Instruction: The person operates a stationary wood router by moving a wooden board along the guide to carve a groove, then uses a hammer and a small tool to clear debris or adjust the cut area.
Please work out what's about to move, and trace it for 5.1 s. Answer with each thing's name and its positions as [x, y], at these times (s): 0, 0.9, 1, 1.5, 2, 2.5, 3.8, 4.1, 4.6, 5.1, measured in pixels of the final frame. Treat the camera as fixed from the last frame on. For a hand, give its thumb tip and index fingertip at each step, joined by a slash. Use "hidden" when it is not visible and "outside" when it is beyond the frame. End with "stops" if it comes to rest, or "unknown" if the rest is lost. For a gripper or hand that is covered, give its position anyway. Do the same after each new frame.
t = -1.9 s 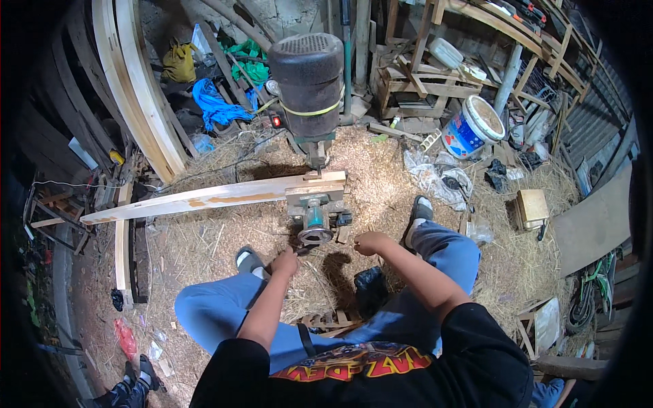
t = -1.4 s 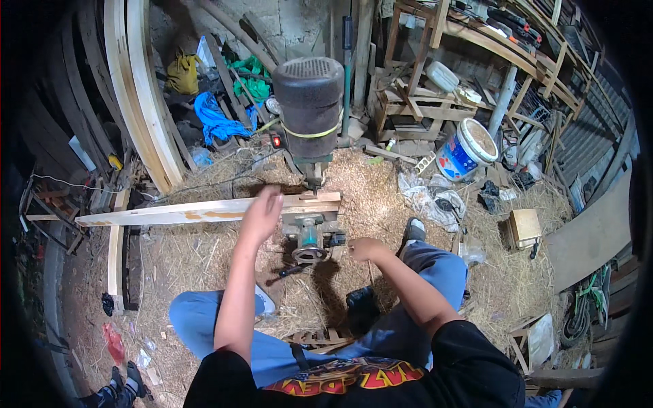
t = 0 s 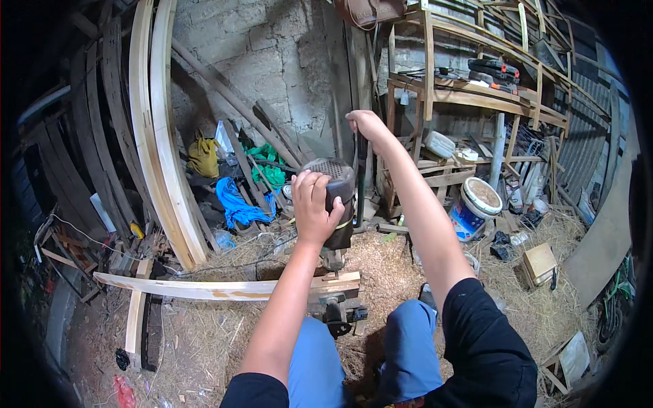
green feed lever with black grip: [361, 163] [380, 207] [379, 207] [381, 218] [372, 232] [371, 235] [355, 208] [355, 208] [355, 208] hidden
thin wooden stick: hidden hidden hidden hidden hidden hidden [387, 330] [389, 329] [391, 335] [391, 313]
left hand: [339, 199]/[329, 178] [335, 206]/[327, 186] [335, 205]/[327, 186] [336, 206]/[327, 187] [342, 207]/[327, 189] [342, 208]/[326, 191] [329, 348]/[319, 324] [334, 345]/[322, 321] [330, 346]/[322, 319] [325, 345]/[317, 323]
right hand: [348, 114]/[348, 126] [363, 194]/[365, 214] [363, 194]/[364, 215] [366, 211]/[364, 220] [375, 239]/[384, 251] [376, 251]/[385, 261] [383, 340]/[388, 339] [381, 342]/[387, 339] [388, 349]/[392, 349] [390, 319]/[395, 316]

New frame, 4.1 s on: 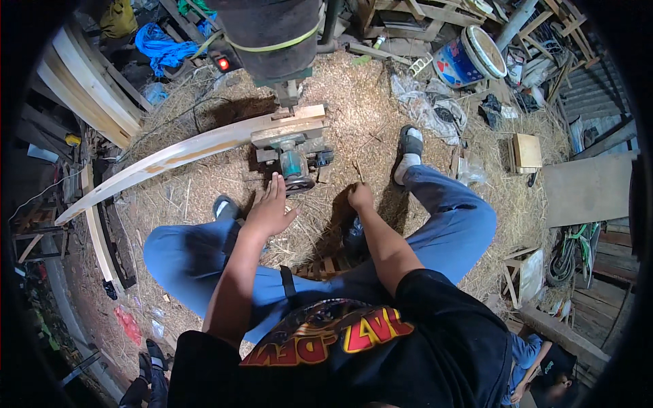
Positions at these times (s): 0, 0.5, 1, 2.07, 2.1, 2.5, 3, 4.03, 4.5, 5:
thin wooden stick: [359, 173] [360, 178] [364, 157] [372, 143] [382, 147] [287, 139] [371, 143] [363, 159] [281, 124] [306, 143]
left hand: [296, 210]/[278, 176] [292, 211]/[278, 174] [286, 209]/[273, 178] [285, 211]/[277, 187] [287, 209]/[279, 185] [289, 210]/[276, 184] [285, 212]/[275, 187] [286, 210]/[276, 185] [282, 209]/[276, 185] [280, 205]/[276, 184]
right hand: [350, 189]/[356, 185] [358, 197]/[362, 196] [363, 166]/[369, 162] [361, 149]/[365, 149] [375, 152]/[379, 154] [295, 148]/[303, 150] [372, 146]/[373, 150] [360, 162]/[361, 164] [296, 140]/[301, 138] [317, 152]/[321, 153]

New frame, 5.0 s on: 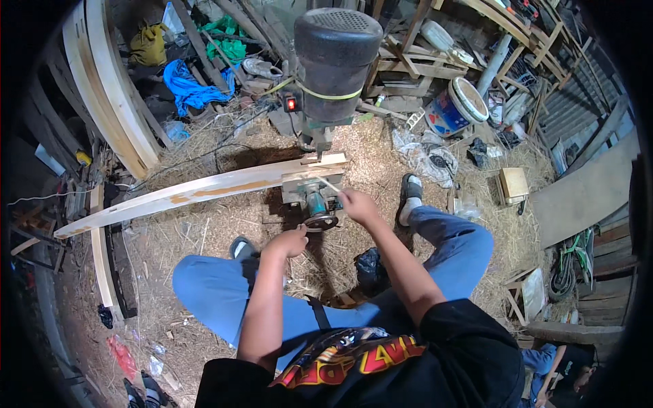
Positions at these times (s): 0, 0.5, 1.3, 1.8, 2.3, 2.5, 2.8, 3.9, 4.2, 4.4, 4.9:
thin wooden stick: [331, 187] [331, 187] [331, 189] [367, 192] [327, 169] [316, 163] stops
left hand: [307, 241]/[301, 224] [317, 239]/[315, 219] [305, 242]/[297, 221] [304, 240]/[298, 221] stops
right hand: [341, 194]/[343, 197] [400, 201]/[402, 204] [340, 183]/[342, 185] [361, 192]/[359, 185] [329, 172]/[330, 169] [328, 164]/[330, 163] [319, 158]/[323, 158] [319, 157]/[319, 162] [320, 157]/[320, 161] [325, 156]/[322, 161] [324, 162]/[323, 165]

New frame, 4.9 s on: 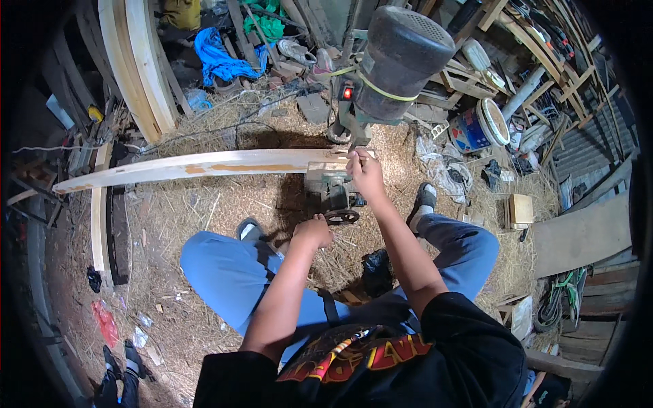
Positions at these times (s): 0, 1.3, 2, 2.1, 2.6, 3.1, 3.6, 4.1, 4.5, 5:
thin wooden stick: [345, 155] [310, 156] [379, 195] [376, 181] [323, 164] [387, 217] [356, 234] stops
left hand: [329, 234]/[317, 212] [328, 236]/[314, 213] [325, 234]/[314, 214] [324, 233]/[314, 213] [317, 233]/[313, 211] [324, 233]/[314, 212] [317, 231]/[310, 214] [340, 176]/[337, 150] [424, 57]/[427, 35] [416, 56]/[423, 35]
right hand: [352, 156]/[349, 159] [330, 179]/[322, 165] [377, 199]/[380, 189] [376, 197]/[380, 187] [336, 181]/[332, 171] [384, 218]/[385, 211] [364, 208]/[363, 206] [403, 131]/[394, 130] outside outside

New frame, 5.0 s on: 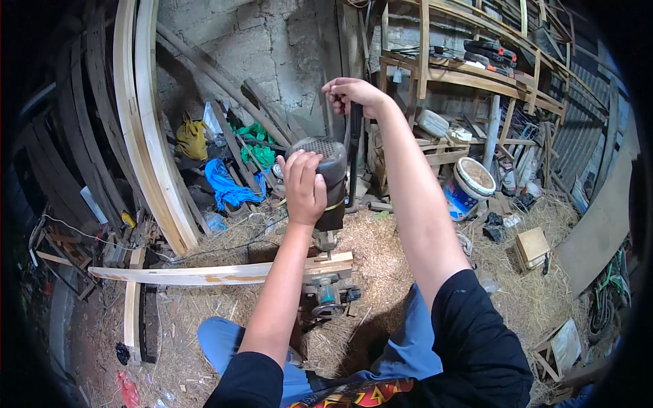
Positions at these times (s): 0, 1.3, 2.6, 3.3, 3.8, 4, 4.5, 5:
green feed lever with black grip: [355, 138] [364, 222] [369, 220] [386, 220] [384, 231] [383, 232] [388, 236] [391, 247]
dark gray machine motor head: [320, 182] [325, 193] [322, 187] [322, 187] [322, 187] [324, 188] [328, 187] [333, 189]
left hand: [320, 176]/[320, 158] [323, 191]/[322, 171] [318, 234]/[305, 207] [340, 309]/[334, 305] [341, 312]/[323, 309] stops
right hand: [331, 90]/[323, 91] [362, 224]/[366, 241] [382, 176]/[360, 234] [372, 225]/[384, 229] [371, 233]/[380, 236] [369, 238]/[382, 239] [373, 250]/[386, 250] [373, 257]/[384, 262]

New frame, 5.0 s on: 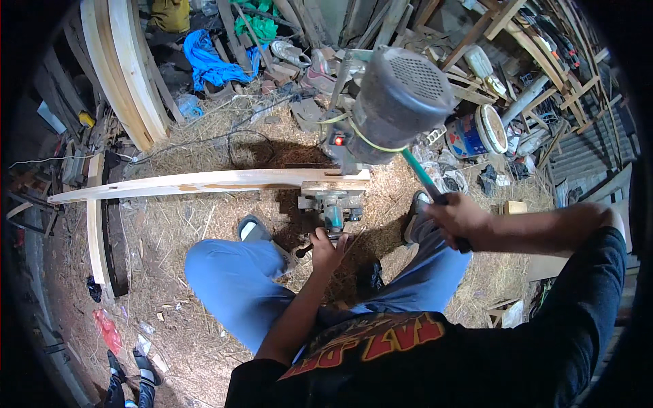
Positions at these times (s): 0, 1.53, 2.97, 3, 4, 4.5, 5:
green feed lever with black grip: [433, 192] [422, 57] [422, 57] [422, 57] [435, 67] [441, 177] [442, 181]
dark gray machine motor head: [396, 105] [359, 80] [359, 80] [359, 80] [392, 93] [407, 115] [417, 127]
black crank handle: [303, 251] [297, 247] [328, 264] [328, 264] [328, 264] [328, 264] hidden
left hand: [346, 236]/[322, 230] [291, 239]/[286, 244] [300, 230]/[291, 226] [303, 223]/[294, 218] [425, 93]/[420, 69] [413, 108]/[410, 82] [332, 215]/[318, 203]
right hand: [425, 207]/[437, 217] [352, 226]/[349, 219] [360, 232]/[356, 222] [364, 229]/[360, 219] [477, 3]/[468, 30] [473, 207]/[459, 218] [452, 153]/[444, 199]

